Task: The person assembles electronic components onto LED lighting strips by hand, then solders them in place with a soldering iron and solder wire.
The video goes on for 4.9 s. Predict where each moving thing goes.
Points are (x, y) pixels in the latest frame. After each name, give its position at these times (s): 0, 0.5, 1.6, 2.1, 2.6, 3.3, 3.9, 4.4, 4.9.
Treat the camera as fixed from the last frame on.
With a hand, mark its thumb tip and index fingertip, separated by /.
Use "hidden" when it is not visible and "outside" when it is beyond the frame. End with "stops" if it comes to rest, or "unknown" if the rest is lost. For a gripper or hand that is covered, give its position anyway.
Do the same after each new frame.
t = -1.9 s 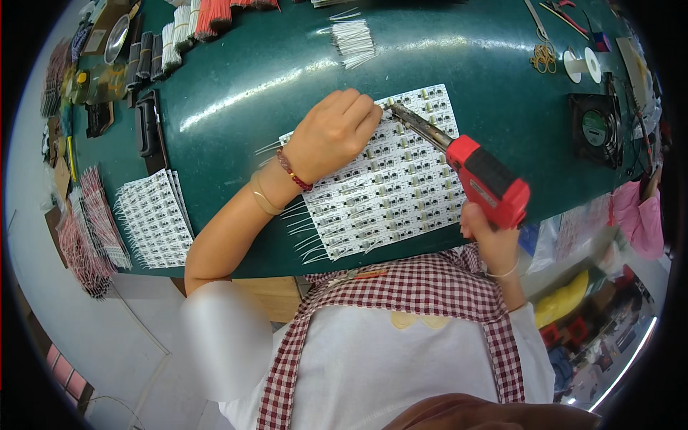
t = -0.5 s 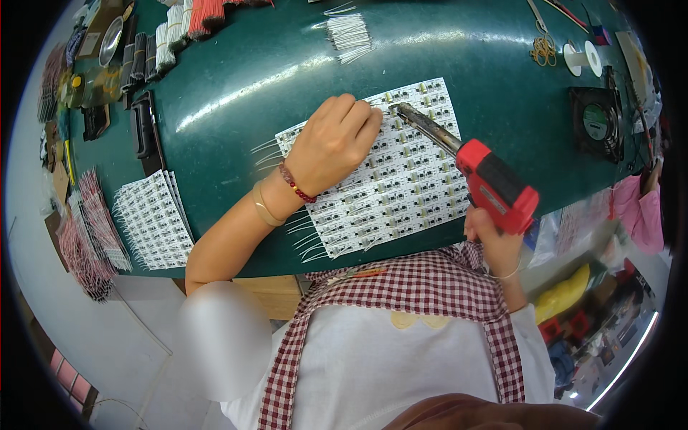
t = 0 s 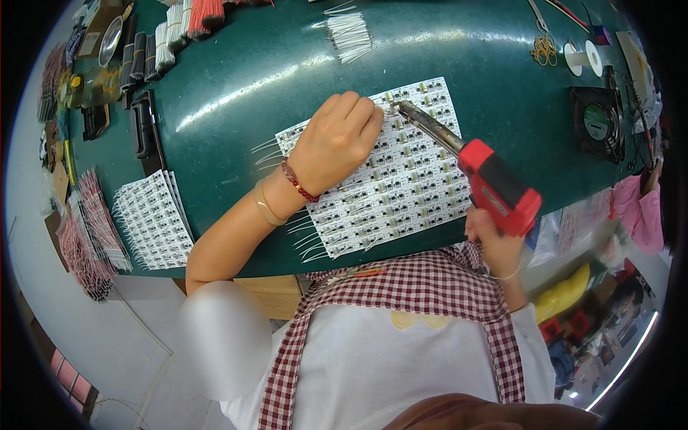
red and black soldering gun: (485, 167) (486, 175) (487, 182) (479, 185) (502, 188) (480, 194) (490, 201) (479, 201) (490, 205)
left hand: (367, 127)/(379, 112) (366, 134)/(379, 116) (366, 138)/(381, 118) (367, 139)/(382, 120) (367, 139)/(373, 124) (374, 144)/(388, 125) (373, 146)/(384, 130) stops
right hand: (462, 215)/(469, 196) (467, 223)/(471, 204) (468, 227)/(470, 218) (458, 229)/(466, 219) (482, 237)/(474, 220) (458, 237)/(463, 226) (463, 243)/(467, 230) (458, 244)/(462, 231) (465, 244)/(467, 234)

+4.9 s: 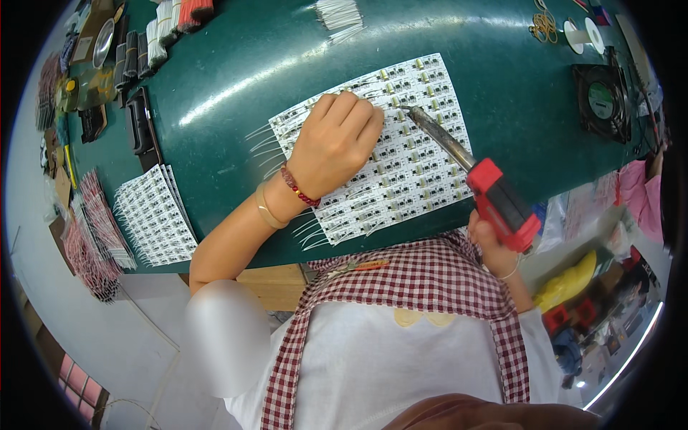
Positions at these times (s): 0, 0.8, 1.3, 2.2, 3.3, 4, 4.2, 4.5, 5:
red and black soldering gun: (490, 183) (490, 186) (486, 187) (485, 190) (480, 189) (495, 194) (492, 194) (486, 195) (485, 196)
left hand: (367, 129)/(373, 114) (370, 137)/(375, 123) (370, 136)/(374, 122) (374, 138)/(381, 126) (373, 141)/(381, 127) (376, 140)/(385, 126) (375, 143)/(384, 129) stops
right hand: (466, 224)/(468, 214) (464, 229)/(467, 215) (462, 228)/(466, 215) (461, 230)/(465, 219) (460, 227)/(464, 216) (475, 236)/(473, 221) (474, 235)/(472, 226) (462, 234)/(463, 219) (465, 233)/(466, 221)

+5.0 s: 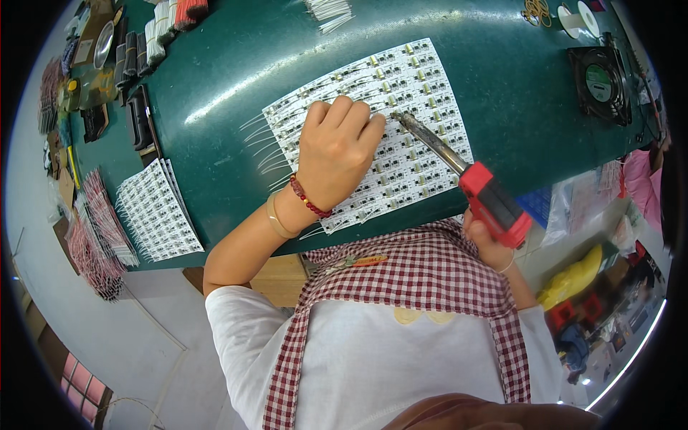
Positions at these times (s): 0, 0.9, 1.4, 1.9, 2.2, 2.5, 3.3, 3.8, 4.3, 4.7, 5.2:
left hand: (368, 135)/(374, 123) (367, 136)/(375, 127) (366, 134)/(381, 125) (367, 135)/(374, 126) (369, 137)/(374, 127) (369, 135)/(375, 125) (372, 139)/(389, 131) stops

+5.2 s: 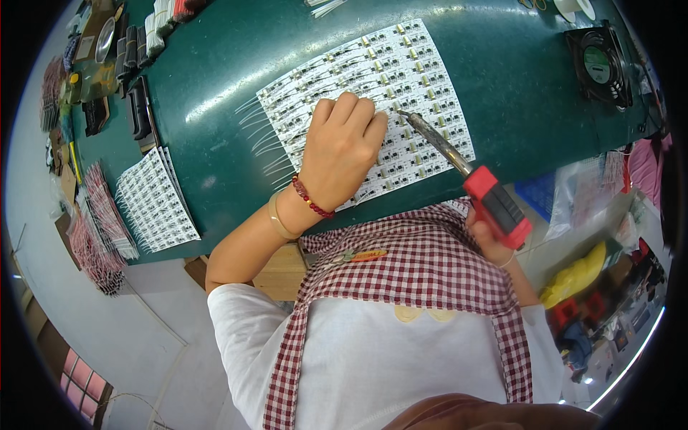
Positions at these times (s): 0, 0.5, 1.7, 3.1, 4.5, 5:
red and black soldering gun: (485, 187) (484, 186) (490, 194) (523, 168) (550, 155) (548, 146)
small bunch of short white wires: hidden hidden hidden hidden (324, 2) (347, 75)
left hand: (368, 130)/(382, 118) (366, 130)/(384, 119) (370, 135)/(386, 124) (362, 137)/(373, 131) (325, 11)/(328, 6) (341, 81)/(346, 74)
right hand: (467, 221)/(467, 209) (467, 219)/(467, 207) (470, 226)/(469, 214) (508, 204)/(498, 167) (543, 187)/(524, 154) (543, 181)/(519, 146)

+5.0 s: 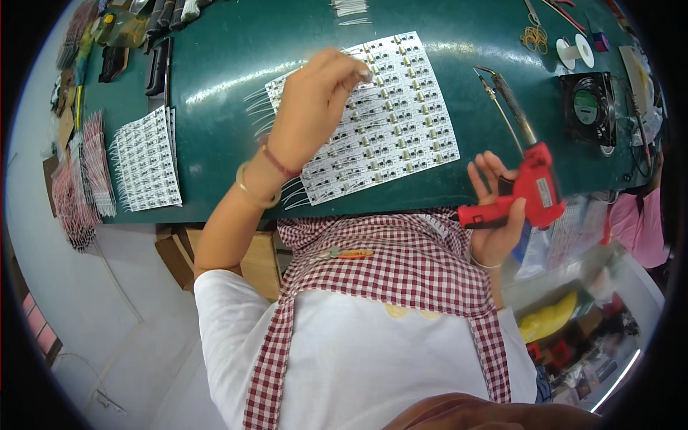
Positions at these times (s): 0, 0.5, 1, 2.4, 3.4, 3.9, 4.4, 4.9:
red and black soldering gun: (534, 170) (515, 178) (522, 171) (525, 166) (471, 190) (480, 199) (472, 203) (475, 206)
small bunch of short white wires: (363, 75) (361, 102) (360, 49) (345, 10) (387, 129) (387, 127) (390, 132) (390, 132)
left hand: (357, 79)/(363, 74) (346, 101)/(359, 95) (353, 46)/(358, 43) (344, 12)/(348, 8) (367, 145)/(387, 129) (369, 149)/(377, 134) (368, 150)/(387, 133) (370, 150)/(387, 133)
right hand: (526, 201)/(508, 169) (510, 212)/(492, 182) (516, 204)/(498, 177) (521, 201)/(500, 175) (460, 225)/(456, 212) (457, 232)/(457, 217) (452, 233)/(453, 220) (453, 235)/(454, 225)

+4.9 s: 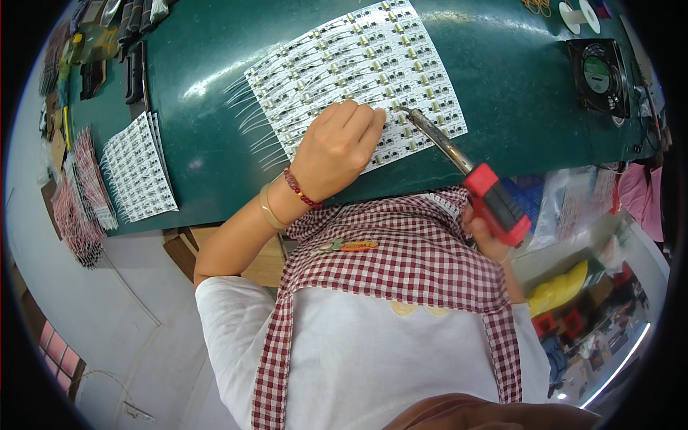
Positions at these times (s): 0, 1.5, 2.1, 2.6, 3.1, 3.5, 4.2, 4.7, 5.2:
red and black soldering gun: (486, 185) (479, 190) (491, 195) (481, 194) (489, 198) (486, 201) (487, 203) (481, 204) (488, 205)
small bunch of short white wires: (387, 111) (390, 120) (385, 121) (393, 125) (391, 122) (395, 129) stops
left hand: (366, 132)/(383, 112) (369, 137)/(382, 122) (363, 136)/(382, 121) (372, 142)/(391, 127) (374, 142)/(390, 126) (376, 147)/(384, 133) (371, 148)/(386, 134) (376, 150)/(394, 136) (378, 150)/(392, 136)
right hand: (463, 218)/(464, 206) (460, 221)/(461, 209) (466, 225)/(468, 214) (461, 222)/(463, 212) (463, 224)/(467, 215) (466, 231)/(467, 219) stops

